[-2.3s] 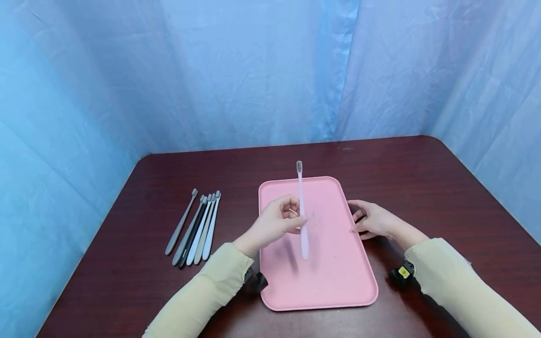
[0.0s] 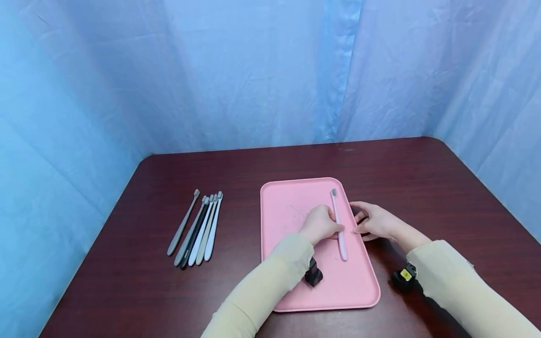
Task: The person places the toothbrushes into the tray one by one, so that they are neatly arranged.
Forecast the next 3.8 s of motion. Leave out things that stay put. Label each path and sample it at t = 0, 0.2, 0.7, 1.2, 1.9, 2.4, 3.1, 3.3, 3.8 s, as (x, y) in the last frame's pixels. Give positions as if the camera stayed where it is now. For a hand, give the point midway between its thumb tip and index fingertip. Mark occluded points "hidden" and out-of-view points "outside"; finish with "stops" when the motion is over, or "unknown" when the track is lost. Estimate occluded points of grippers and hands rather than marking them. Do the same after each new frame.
left hand: (342, 225) (342, 225) (342, 223) (341, 223) (340, 213) (338, 209) (313, 205) (301, 205) (279, 207)

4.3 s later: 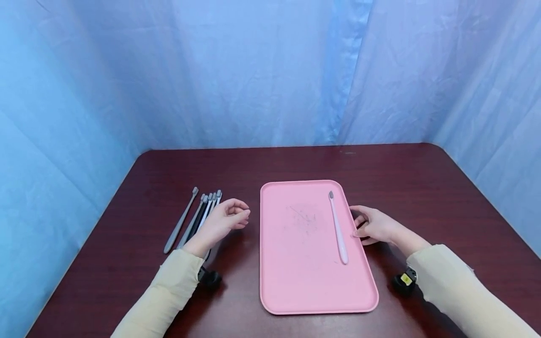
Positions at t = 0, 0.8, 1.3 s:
left hand: (254, 210) (219, 210) (203, 213)

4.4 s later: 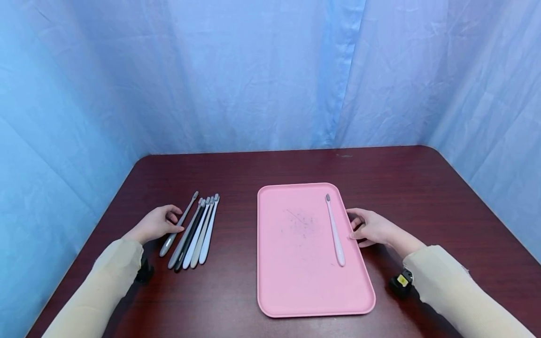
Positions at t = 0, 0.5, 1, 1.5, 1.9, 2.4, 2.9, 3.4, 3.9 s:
gray toothbrush: (179, 224) (180, 224) (177, 223) (169, 218) (164, 214) (162, 213) (159, 214) (160, 213) (169, 212)
left hand: (189, 221) (189, 222) (185, 223) (177, 218) (171, 214) (170, 212) (168, 212) (170, 211) (178, 209)

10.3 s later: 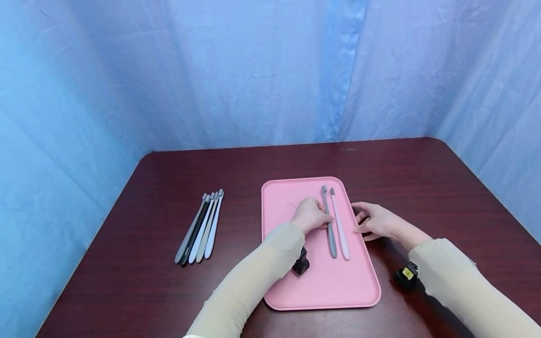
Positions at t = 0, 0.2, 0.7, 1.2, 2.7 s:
left hand: (332, 218) (332, 218) (332, 217) (333, 217) (322, 198)

